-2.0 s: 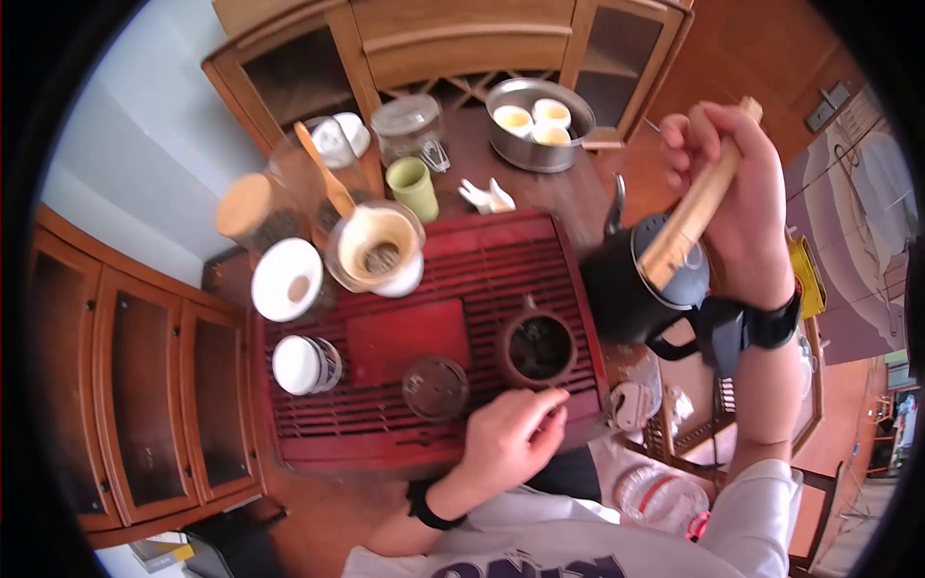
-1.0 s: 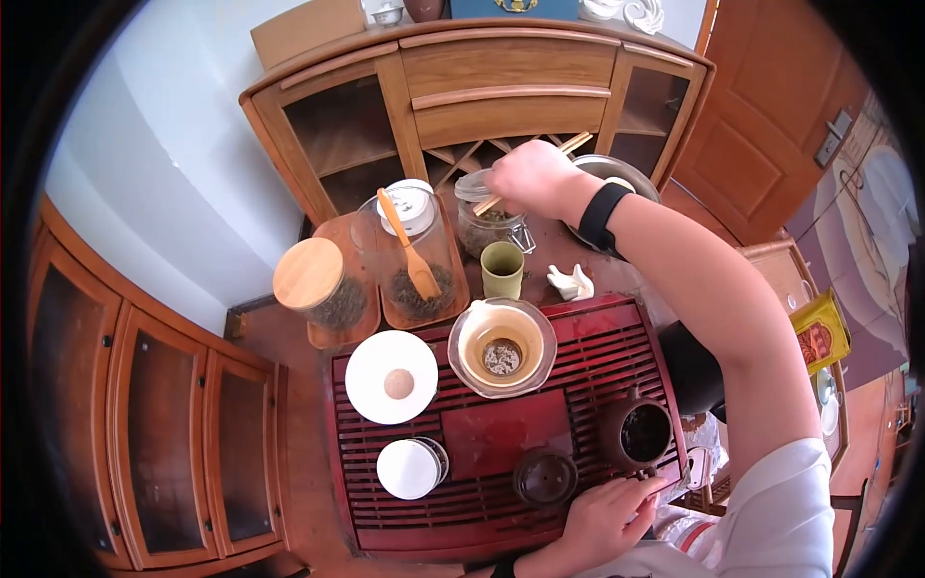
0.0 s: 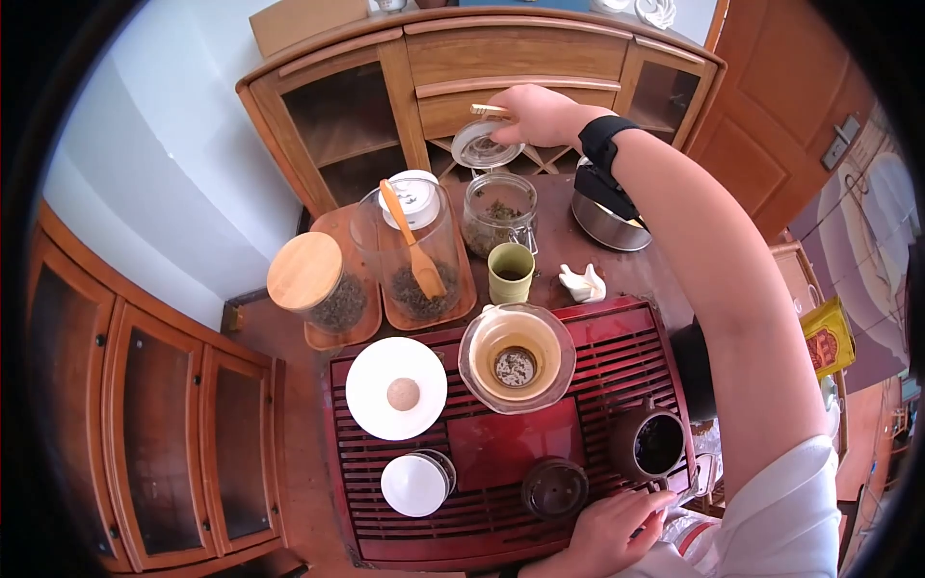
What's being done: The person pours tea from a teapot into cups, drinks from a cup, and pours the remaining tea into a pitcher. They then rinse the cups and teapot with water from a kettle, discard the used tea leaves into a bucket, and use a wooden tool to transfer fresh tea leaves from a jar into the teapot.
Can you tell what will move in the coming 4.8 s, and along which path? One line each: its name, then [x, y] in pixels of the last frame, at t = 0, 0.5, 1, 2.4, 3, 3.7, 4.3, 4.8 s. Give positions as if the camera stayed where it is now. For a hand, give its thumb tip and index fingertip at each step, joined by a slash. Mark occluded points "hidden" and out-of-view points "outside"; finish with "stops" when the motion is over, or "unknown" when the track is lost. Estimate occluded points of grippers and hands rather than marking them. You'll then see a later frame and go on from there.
wooden tea tongs: [499, 111] [493, 111] [497, 104] [532, 172] [504, 172] [511, 178] [518, 181] [552, 115]
hinged glass jar lid: [486, 144] [486, 144] [481, 138] [493, 179] stops
right hand: [495, 142]/[497, 125] [495, 136]/[496, 120] [483, 127]/[488, 114] [515, 176]/[523, 190] [521, 193]/[521, 186] [522, 198]/[529, 191] [531, 203]/[538, 193] [530, 137]/[550, 146]

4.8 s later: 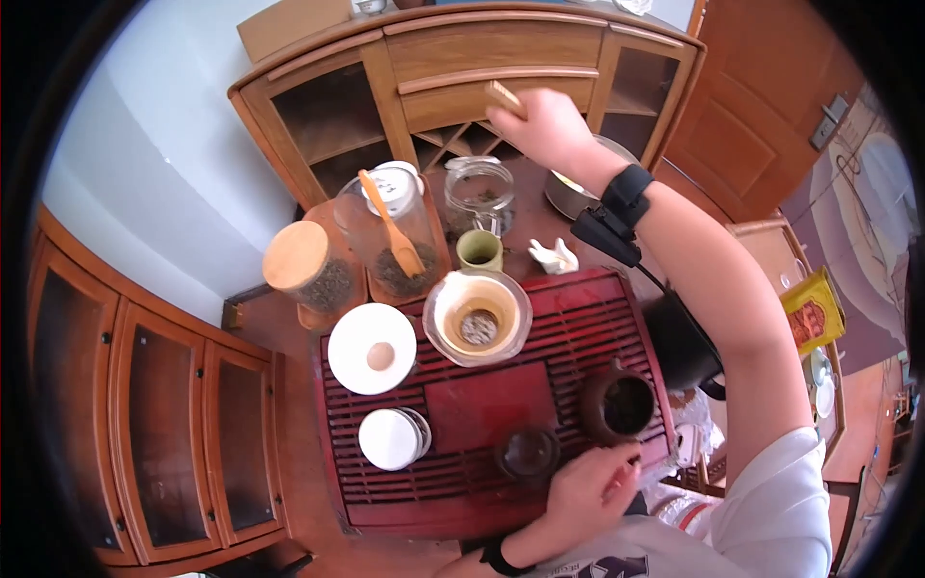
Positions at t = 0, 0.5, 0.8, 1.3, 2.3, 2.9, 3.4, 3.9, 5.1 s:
wooden tea tongs: [510, 101] [753, 338] [720, 387] [680, 413] [609, 154] [544, 125] [534, 131] [526, 137] [519, 144]
brown clay teapot: [619, 403] [619, 403] [619, 403] [619, 403] [447, 174] [474, 142] [456, 137] [461, 137] [459, 126]
left hand: [634, 468]/[636, 450] [629, 465]/[610, 437] [643, 465]/[624, 426] [650, 477]/[629, 443] [421, 145]/[396, 197] [483, 125]/[462, 153] [460, 130]/[434, 150] [462, 143]/[426, 158] [460, 135]/[426, 146]
right hand: [490, 122]/[512, 130] [782, 273]/[761, 326] [735, 351]/[706, 383] [662, 418]/[665, 411] [614, 125]/[592, 133] [534, 124]/[530, 117] [517, 146]/[511, 141] [512, 146]/[504, 139] [509, 149]/[503, 144]

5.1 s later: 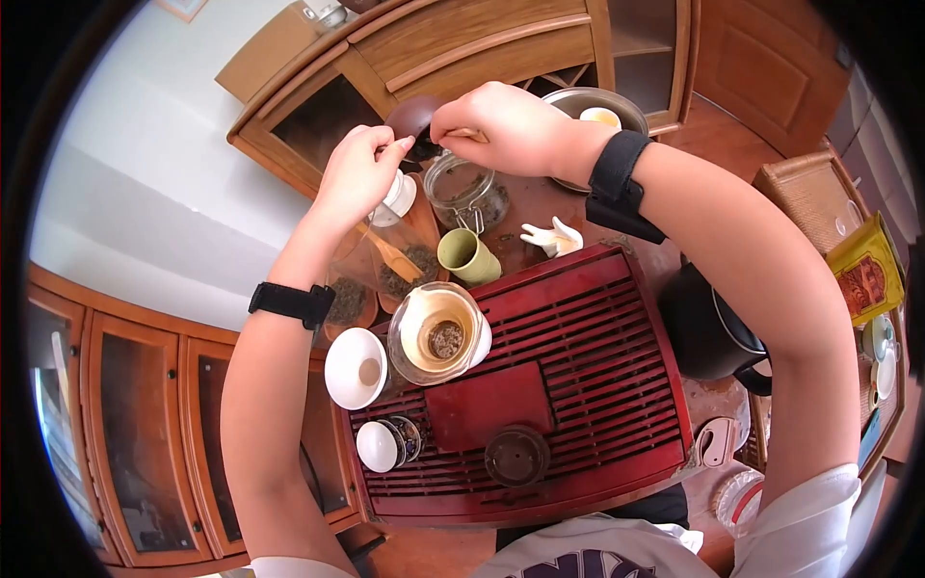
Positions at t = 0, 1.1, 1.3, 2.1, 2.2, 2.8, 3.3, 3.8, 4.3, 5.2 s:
wooden tea tongs: [462, 134] [468, 120] [459, 124] [423, 141] [413, 125] [425, 128] [437, 146] [442, 140] [458, 131] [448, 128]
brown clay teapot: [416, 126] [416, 135] [412, 139] [403, 142] [405, 140] [397, 135] [384, 138] [383, 133] [401, 124] [409, 123]
left hand: [408, 141]/[381, 161] [409, 143]/[380, 167] [402, 134]/[386, 167] [375, 123]/[371, 152] [375, 124]/[375, 152] [363, 116]/[368, 145] [341, 115]/[355, 133] [336, 111]/[354, 138] [373, 105]/[364, 153] [408, 115]/[358, 156]
right hand: [450, 144]/[446, 139] [459, 110]/[458, 114] [442, 136]/[434, 124] [465, 164]/[451, 151] [445, 153]/[436, 142] [445, 149]/[442, 135] [424, 152]/[419, 142] [416, 151]/[408, 138] [436, 135]/[433, 123] [445, 110]/[441, 117]

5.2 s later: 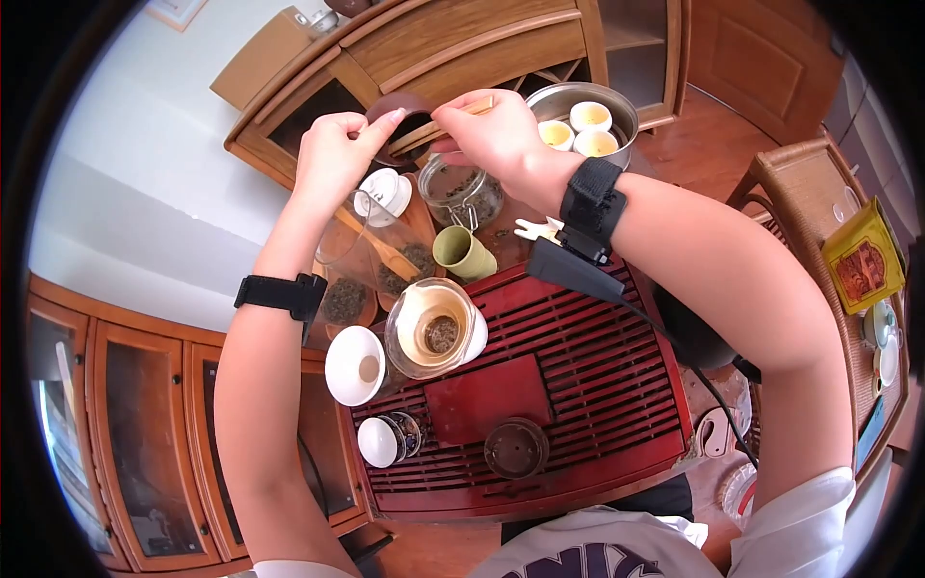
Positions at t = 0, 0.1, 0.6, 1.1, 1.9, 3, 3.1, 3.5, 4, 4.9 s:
wooden tea tongs: [438, 127] [440, 126] [452, 114] [446, 136] [449, 130] [438, 117] [433, 117] [420, 134] [448, 132] [465, 136]
left hand: [399, 116]/[352, 158] [402, 119]/[355, 158] [409, 119]/[363, 156] [411, 120]/[361, 153] [412, 121]/[366, 143] [389, 99]/[359, 143] [390, 98]/[362, 142] [393, 101]/[359, 147] [416, 112]/[364, 151] [378, 98]/[355, 144]
right hand: [435, 110]/[431, 117] [437, 113]/[434, 119] [443, 108]/[439, 105] [439, 146]/[430, 139] [437, 143]/[427, 136] [430, 135]/[418, 129] [425, 136]/[412, 130] [443, 143]/[430, 137] [441, 148]/[429, 140] [460, 148]/[457, 141]

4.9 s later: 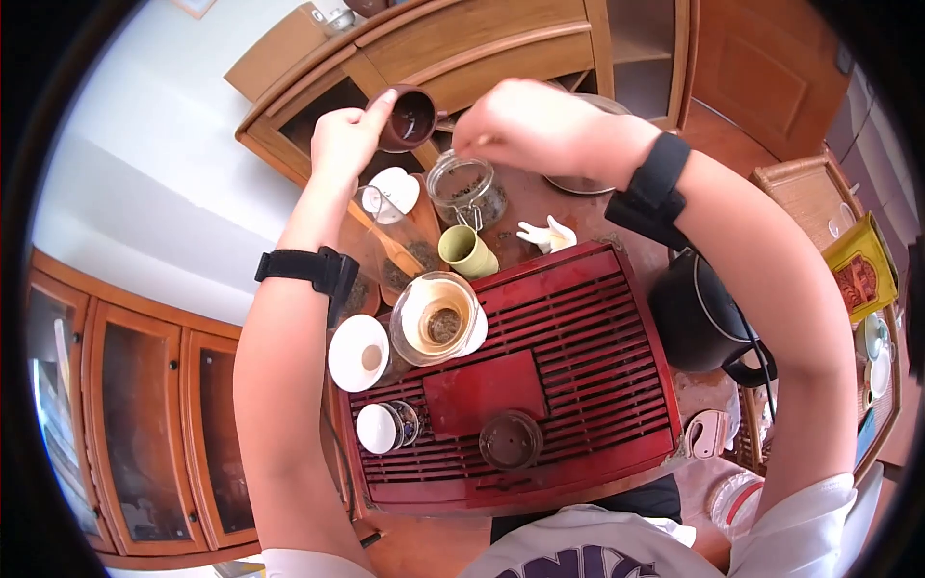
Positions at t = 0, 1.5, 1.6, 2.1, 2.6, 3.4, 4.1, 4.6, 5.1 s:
wooden tea tongs: [477, 140] [657, 451] [651, 455] [612, 458] [591, 452] [600, 437] [560, 459] [584, 451] [572, 451]
brown clay teapot: [406, 118] [418, 500] [424, 499] [452, 489] [464, 487] [476, 487] [466, 491] [459, 497] [457, 499]
left hand: [395, 99]/[370, 142] [371, 548]/[411, 555] [376, 545]/[416, 551] [404, 529]/[437, 541] [422, 525]/[437, 552] [434, 525]/[447, 549] [424, 527]/[437, 552] [415, 535]/[434, 556] [411, 538]/[436, 553]
right hand: [472, 151]/[469, 145] [694, 492]/[674, 499] [689, 497]/[670, 503] [626, 502]/[618, 504] [599, 501]/[612, 494] [618, 483]/[623, 477] [580, 510]/[580, 505] [542, 513]/[533, 503] [547, 514]/[531, 505]

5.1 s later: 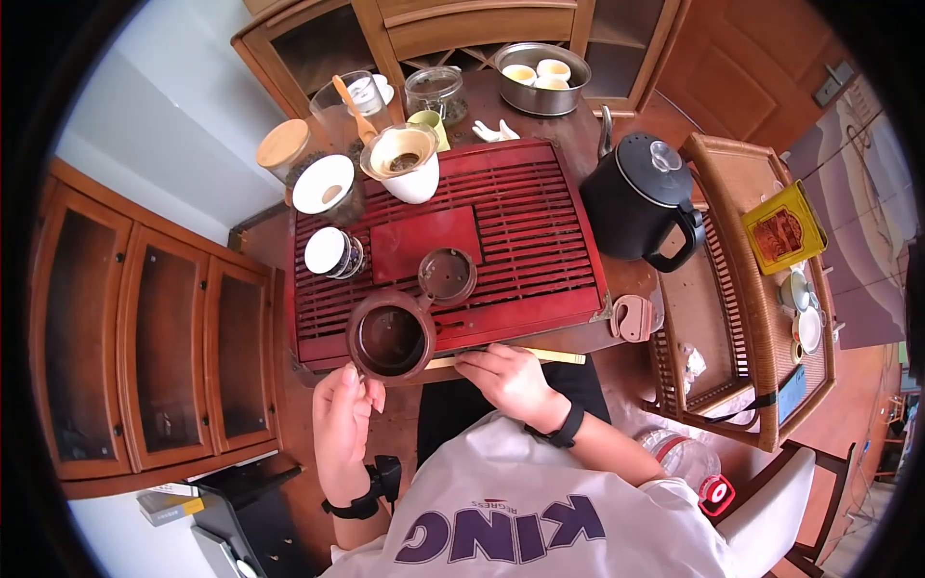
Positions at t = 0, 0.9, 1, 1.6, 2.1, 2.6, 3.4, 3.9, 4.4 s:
wooden tea tongs: [499, 357] [531, 342] stops
brown clay teapot: [392, 334] [442, 335] [466, 335] [527, 271] [516, 205] [521, 211] stops
left hand: [342, 366]/[365, 392] [397, 362]/[411, 392] [422, 361]/[436, 388] [470, 313]/[469, 303] [460, 309]/[398, 262] [467, 301]/[407, 243] [486, 293]/[430, 240] [501, 286]/[451, 233] [502, 283]/[456, 229]
right hand: [477, 381]/[462, 365] [527, 381]/[534, 355] [521, 394]/[547, 329] [530, 314]/[491, 181] [506, 244]/[495, 132] [519, 253]/[509, 162] [521, 297]/[535, 254] stops

